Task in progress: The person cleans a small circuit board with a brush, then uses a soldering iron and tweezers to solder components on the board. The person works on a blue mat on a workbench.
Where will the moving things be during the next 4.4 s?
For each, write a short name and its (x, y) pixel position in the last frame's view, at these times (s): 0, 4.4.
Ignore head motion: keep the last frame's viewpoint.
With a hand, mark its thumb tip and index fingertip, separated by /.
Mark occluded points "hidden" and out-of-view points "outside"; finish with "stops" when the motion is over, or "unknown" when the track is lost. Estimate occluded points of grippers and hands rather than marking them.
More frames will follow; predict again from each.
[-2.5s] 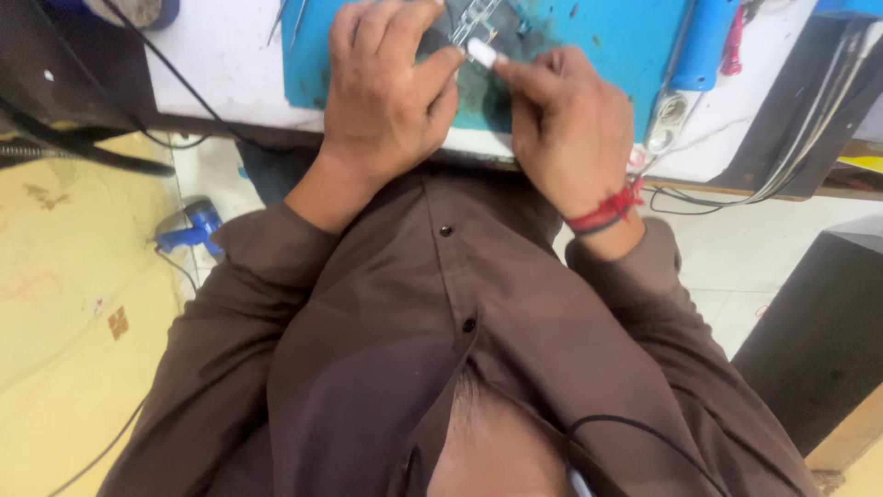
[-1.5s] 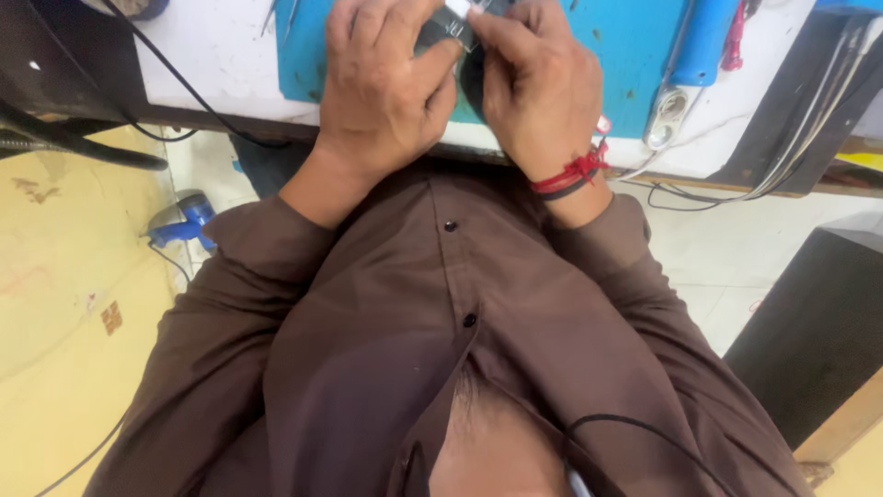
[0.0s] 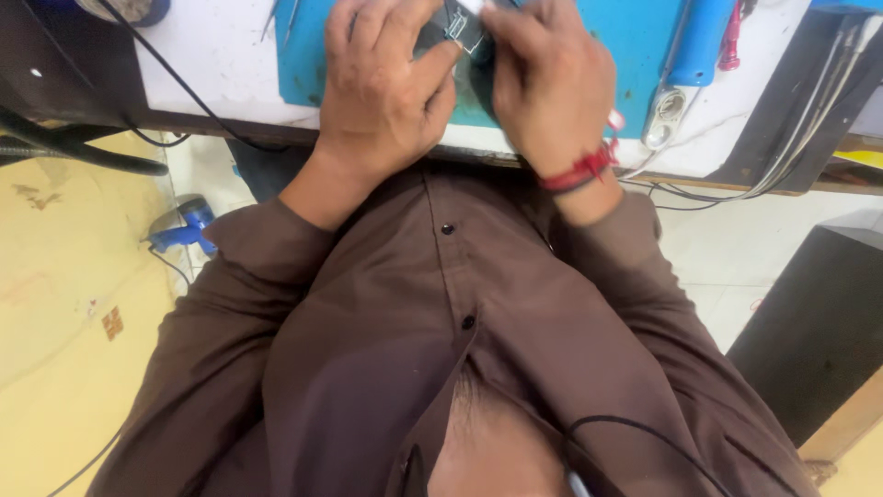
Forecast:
left hand: (437, 75)/(452, 48) outside

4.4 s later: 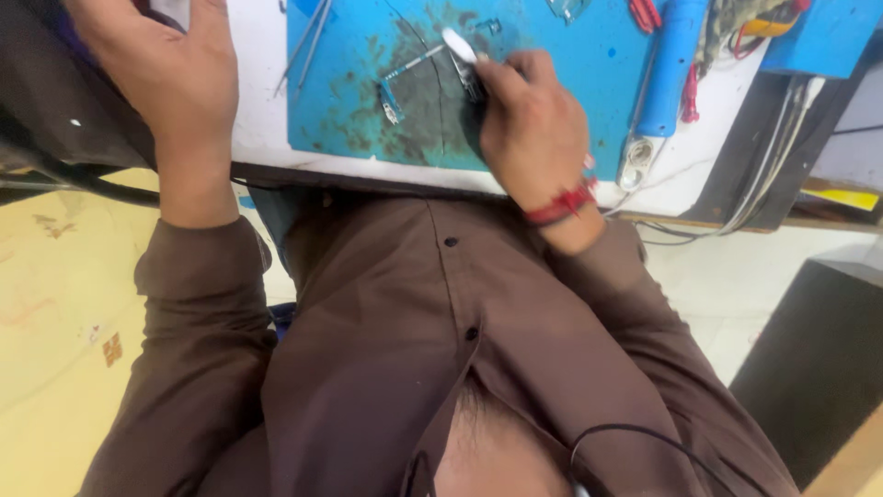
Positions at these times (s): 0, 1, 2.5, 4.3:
white and red toothbrush: (519, 99) (532, 102) (527, 97) (595, 79)
small circuit board: (453, 66) (462, 60) (461, 66) (469, 82)
left hand: (211, 3)/outside (448, 104)/(435, 74) (443, 103)/(432, 70) (505, 90)/(467, 0)
right hand: (500, 91)/(482, 67) (507, 100)/(489, 81) (503, 91)/(488, 74) (585, 3)/(583, 3)

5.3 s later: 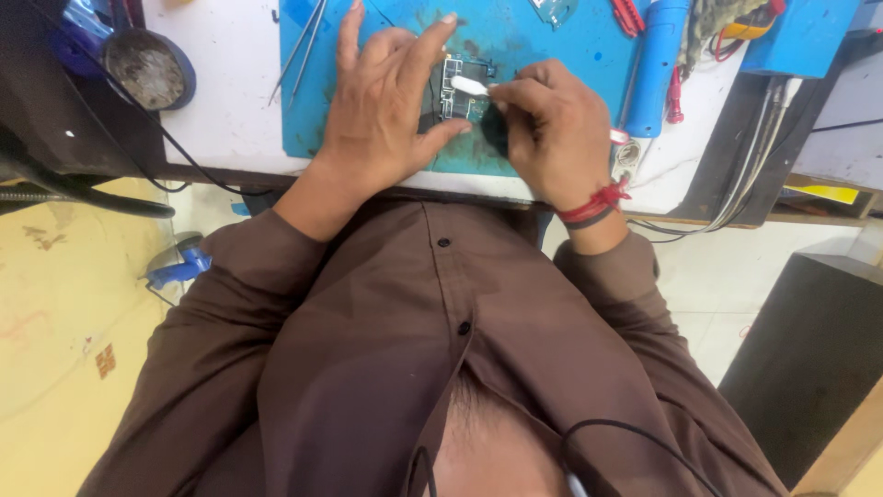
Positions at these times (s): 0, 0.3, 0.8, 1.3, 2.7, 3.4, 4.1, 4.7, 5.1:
white and red toothbrush: (538, 110) (548, 103) (523, 83) (554, 95) (540, 126) (535, 126) (521, 110) (534, 110) (521, 111)
right hand: (505, 100)/(490, 90) (511, 93)/(492, 84) (510, 81)/(496, 72) (506, 77)/(496, 73) (489, 109)/(477, 101) (494, 109)/(481, 103) (505, 113)/(488, 102) (502, 108)/(483, 95) (500, 115)/(485, 107)

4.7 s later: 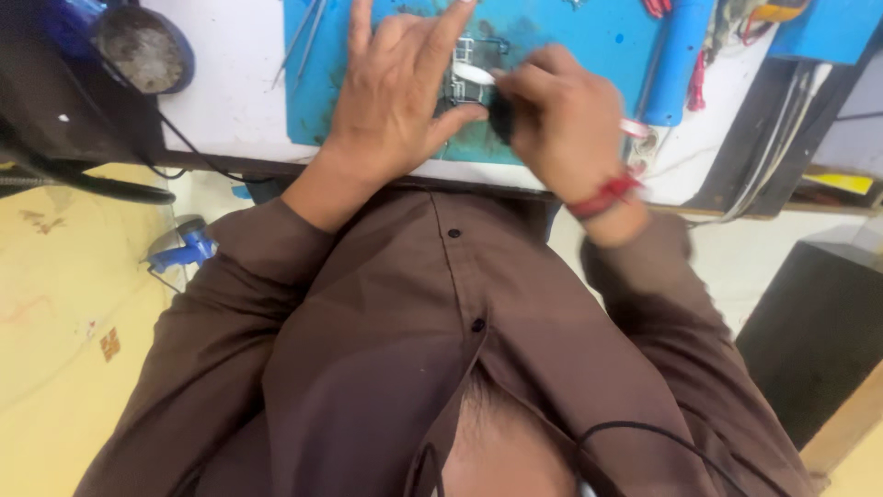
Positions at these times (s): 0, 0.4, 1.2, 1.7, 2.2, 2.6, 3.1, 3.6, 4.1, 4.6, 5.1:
white and red toothbrush: (549, 99) (536, 100) (557, 113) (549, 102) (534, 97) (531, 105) (536, 103) (542, 127) (532, 66) (567, 85) (543, 72)
left hand: (469, 116)/(452, 5) (470, 117)/(454, 10) (473, 116)/outside (476, 115)/outside (470, 115)/outside (465, 116)/(457, 2) (463, 121)/outside (468, 134)/outside (461, 110)/outside (470, 119)/(435, 1) (464, 118)/(431, 8)
right hand: (515, 97)/(496, 83) (512, 104)/(497, 96) (514, 97)/(496, 88) (516, 101)/(504, 93) (498, 90)/(484, 80) (497, 105)/(486, 96) (504, 98)/(488, 87) (497, 97)/(480, 88) (508, 63)/(499, 52) (521, 63)/(503, 54) (519, 65)/(502, 58)

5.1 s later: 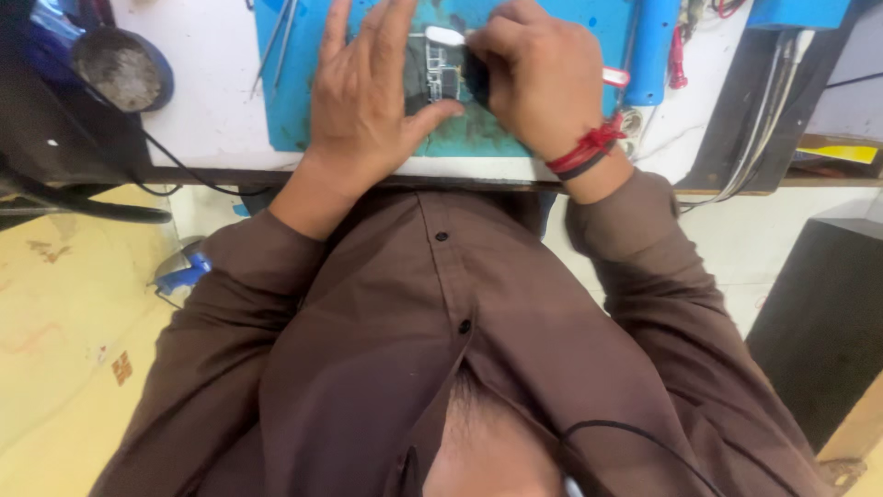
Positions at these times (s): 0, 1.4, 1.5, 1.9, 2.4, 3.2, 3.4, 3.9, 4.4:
white and red toothbrush: (526, 55) (534, 109) (523, 98) (537, 106) (550, 109) (511, 95) (535, 85) (534, 105) (543, 103)
small circuit board: (441, 70) (440, 66) (441, 66) (451, 68) (453, 62) (440, 33) (434, 43) (419, 44) (421, 34)
left hand: (450, 108)/outside (443, 91)/(432, 50) (446, 91)/(435, 53) (447, 97)/(440, 59) (446, 91)/(441, 49) (434, 90)/(416, 23) (435, 95)/(419, 30) (468, 141)/(425, 35) (465, 128)/(438, 2)
right hand: (501, 50)/(482, 44) (513, 100)/(494, 68) (512, 106)/(490, 69) (517, 103)/(493, 65) (521, 98)/(497, 56) (515, 62)/(497, 28) (545, 56)/(532, 21) (539, 90)/(528, 64) (550, 90)/(537, 64)

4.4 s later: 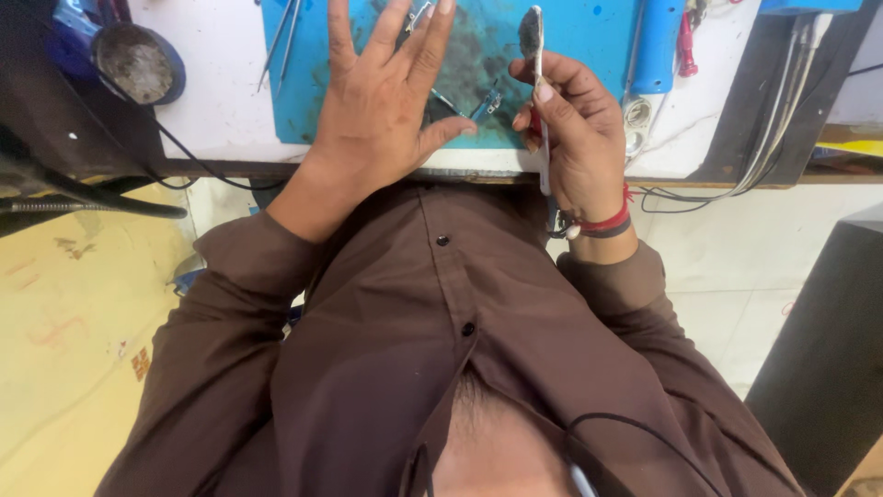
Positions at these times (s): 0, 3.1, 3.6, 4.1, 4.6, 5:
white and red toothbrush: (541, 99) (495, 91) (490, 87) (485, 89) (474, 82) (503, 97)
small circuit board: (418, 34) (419, 53) (419, 53) (418, 53) (415, 51) (429, 50)
right hand: (547, 87)/(534, 61) (465, 88)/(436, 55) (457, 80)/(423, 48) (470, 92)/(436, 58) (474, 86)/(436, 52) (476, 86)/(442, 58)

